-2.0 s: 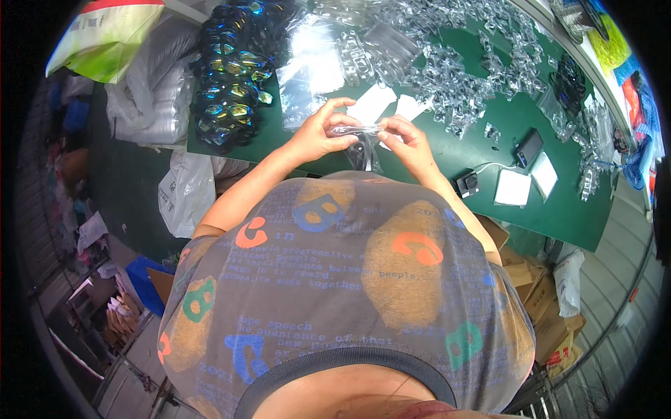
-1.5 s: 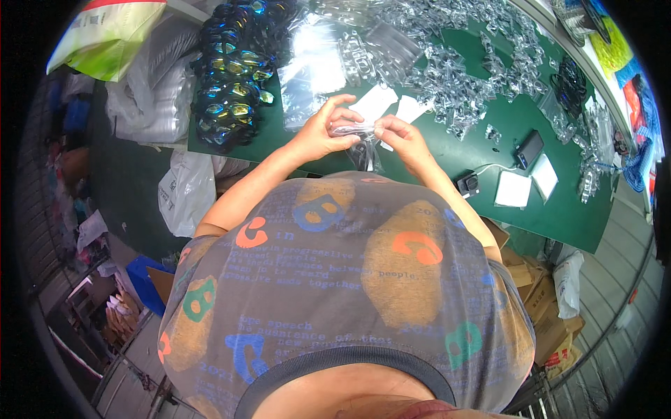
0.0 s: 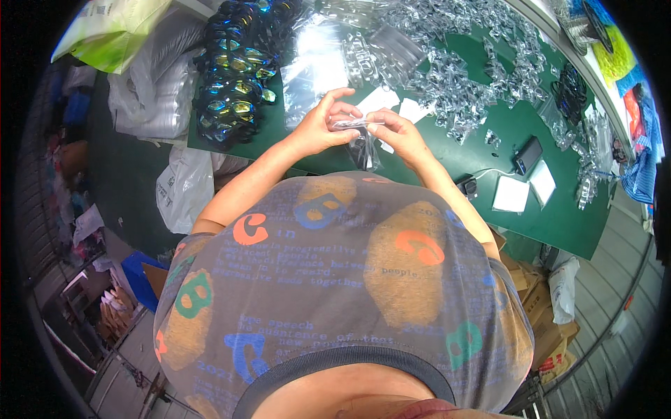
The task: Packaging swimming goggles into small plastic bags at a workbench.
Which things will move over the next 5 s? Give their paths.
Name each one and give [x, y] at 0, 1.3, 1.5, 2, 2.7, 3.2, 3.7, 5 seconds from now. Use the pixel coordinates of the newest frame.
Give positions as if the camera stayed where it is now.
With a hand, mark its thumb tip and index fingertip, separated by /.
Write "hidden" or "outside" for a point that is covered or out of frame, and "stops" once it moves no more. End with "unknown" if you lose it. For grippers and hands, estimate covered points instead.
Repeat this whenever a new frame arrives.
left hand: [354, 135]/[352, 94] [336, 135]/[339, 122] [337, 133]/[338, 126] [340, 131]/[337, 129] [346, 132]/[345, 125] [350, 141]/[348, 135] [358, 142]/[356, 136] [360, 151]/[359, 146]
right hand: [370, 127]/[366, 127] [379, 133]/[375, 133] [378, 133]/[374, 134] [373, 135]/[371, 136] [370, 133]/[367, 132] [361, 140]/[359, 138] [368, 140]/[367, 134] [370, 153]/[371, 149]

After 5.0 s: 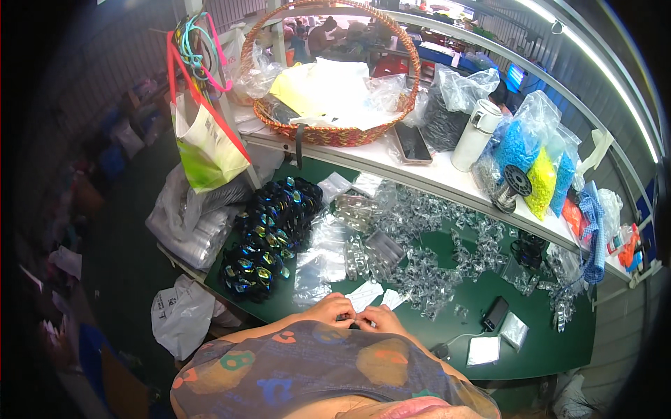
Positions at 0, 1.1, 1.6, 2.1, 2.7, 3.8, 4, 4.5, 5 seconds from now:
clear bag packed with dark goggles: [355, 324] [367, 300] [344, 308] [342, 316] [343, 317] [350, 319] [354, 320] [363, 329] [512, 383]
left hand: [351, 322]/[351, 318] [350, 315]/[353, 271] [350, 298]/[357, 293] [352, 310]/[352, 292] [356, 312]/[355, 295] [352, 315]/[355, 305] [351, 322]/[353, 316] [347, 325]/[346, 324] [264, 253]/[269, 245]
right hand: [358, 325]/[359, 322] [390, 288]/[386, 290] [373, 296]/[367, 297] [359, 302]/[359, 300] [357, 300]/[356, 300] [359, 315]/[356, 310] [359, 317]/[356, 311] [381, 335]/[383, 333] [524, 389]/[519, 391]

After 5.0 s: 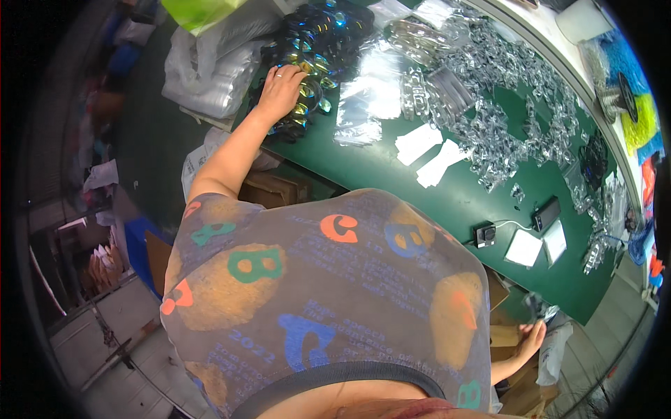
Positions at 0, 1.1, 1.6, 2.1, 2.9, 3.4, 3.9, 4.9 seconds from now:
black swimming goggles with mirrored lenses: hidden [356, 133] [344, 137] [357, 128] [392, 129] [399, 158] [383, 136] [399, 156]
small clear plastic accessory: hidden hidden hidden hidden [407, 123] [403, 159] hidden hidden
small clear plastic accessory pack: hidden hidden hidden hidden hidden hidden [473, 138] [396, 163]
left hand: [298, 86]/[304, 75] [348, 141]/[349, 135] [344, 132]/[353, 139] [357, 123]/[369, 129] [392, 127]/[400, 135] [399, 165]/[407, 162] [374, 142]/[370, 133] [397, 161]/[402, 156]
right hand: [541, 322]/[537, 321] [383, 166]/[382, 145] [419, 95]/[429, 98] [436, 94]/[437, 96] [418, 134]/[427, 131] [407, 153]/[412, 156] [468, 147]/[467, 134] [406, 154]/[410, 150]

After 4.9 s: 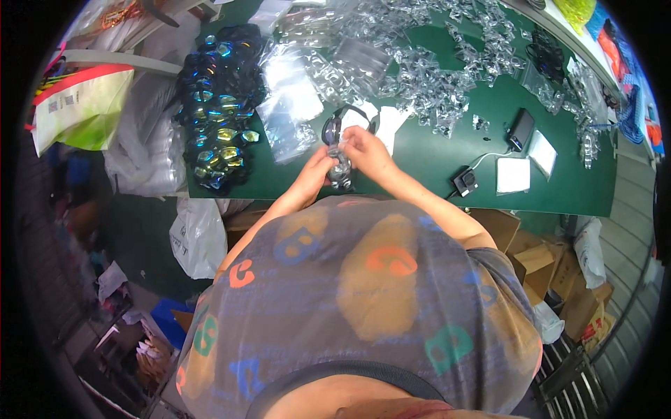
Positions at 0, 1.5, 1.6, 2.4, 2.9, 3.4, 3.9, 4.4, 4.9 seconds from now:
black swimming goggles with mirrored lenses: [335, 152] [334, 154] [333, 153] [307, 123] [328, 122] [329, 132] [315, 152] [310, 171] [305, 181]
white paper insert: hidden [339, 151] [338, 150] [309, 115] [327, 115] [329, 130] [314, 149] [308, 168] [307, 182]
left hand: [335, 158]/[340, 149] [332, 146]/[344, 144] [336, 149]/[345, 144] [312, 124]/[326, 121] [333, 123]/[340, 120] [339, 138]/[339, 125] [320, 155]/[325, 153] [314, 177]/[328, 169] [302, 163]/[325, 170]
right hand: [341, 147]/[344, 140] [339, 146]/[326, 116] [338, 147]/[325, 115] [384, 98]/[366, 92] [317, 75]/[323, 65] [319, 80]/[321, 73] [315, 105]/[316, 113] [314, 136]/[313, 132] [328, 161]/[307, 154]

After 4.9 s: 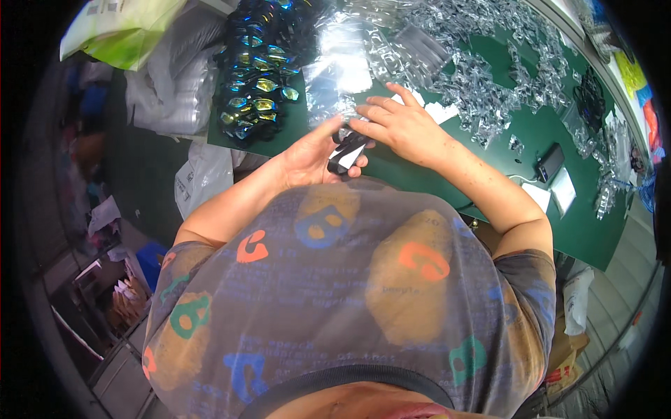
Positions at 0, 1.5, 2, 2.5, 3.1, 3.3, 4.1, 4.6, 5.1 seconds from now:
black swimming goggles with mirrored lenses: [347, 151] [417, 145] [413, 147] [406, 154] [423, 122] [383, 98] [422, 103] [399, 99] [415, 107]
white paper insert: [349, 153] [427, 146] hidden hidden hidden [398, 96] [407, 97] [413, 98] hidden
small clear zip bag: hidden hidden hidden [328, 102] [371, 134] [378, 148] [371, 113] [377, 119] [380, 105]
left hand: [350, 131]/[370, 146] [373, 52]/[376, 48] [333, 103]/[330, 92] [323, 126]/[320, 123] [334, 115]/[342, 118] [341, 121]/[354, 121] [344, 98]/[338, 102] [366, 116]/[361, 111] [339, 82]/[343, 84]
right hand: [376, 138]/[357, 124] [409, 157]/[416, 154] [408, 160]/[412, 153] [403, 171]/[408, 162] [398, 138]/[402, 117] [372, 125]/[374, 108] [387, 122]/[400, 107] [376, 112]/[381, 106] [391, 117]/[400, 107]

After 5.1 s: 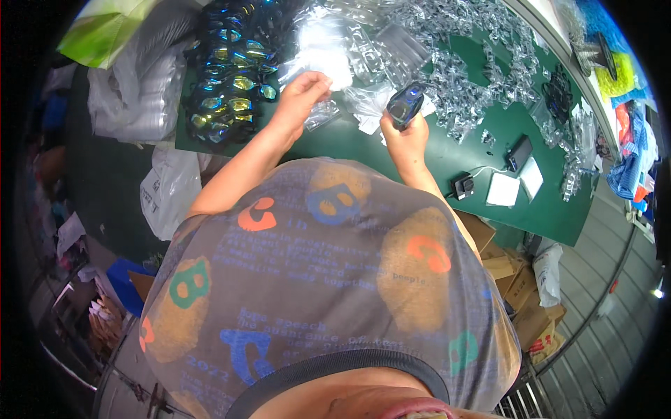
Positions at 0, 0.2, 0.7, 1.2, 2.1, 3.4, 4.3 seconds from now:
black swimming goggles with mirrored lenses: [405, 108] [387, 112] [369, 128] [367, 125] [355, 120] [354, 132] [377, 139]
small clear zip bag: [367, 105] [365, 111] [370, 102] [360, 102] [354, 103] [354, 122] [374, 138]
left hand: [329, 82]/[331, 83] [349, 104]/[348, 107] [355, 101]/[359, 93] [355, 107]/[353, 101] [354, 103]/[354, 102] [348, 119]/[350, 117] [365, 133]/[355, 127]
right hand: [380, 117]/[389, 108] [369, 122]/[379, 109] [367, 144]/[383, 130] [375, 113]/[356, 119] [359, 116]/[347, 117] [363, 132]/[363, 126] [403, 117]/[394, 105]

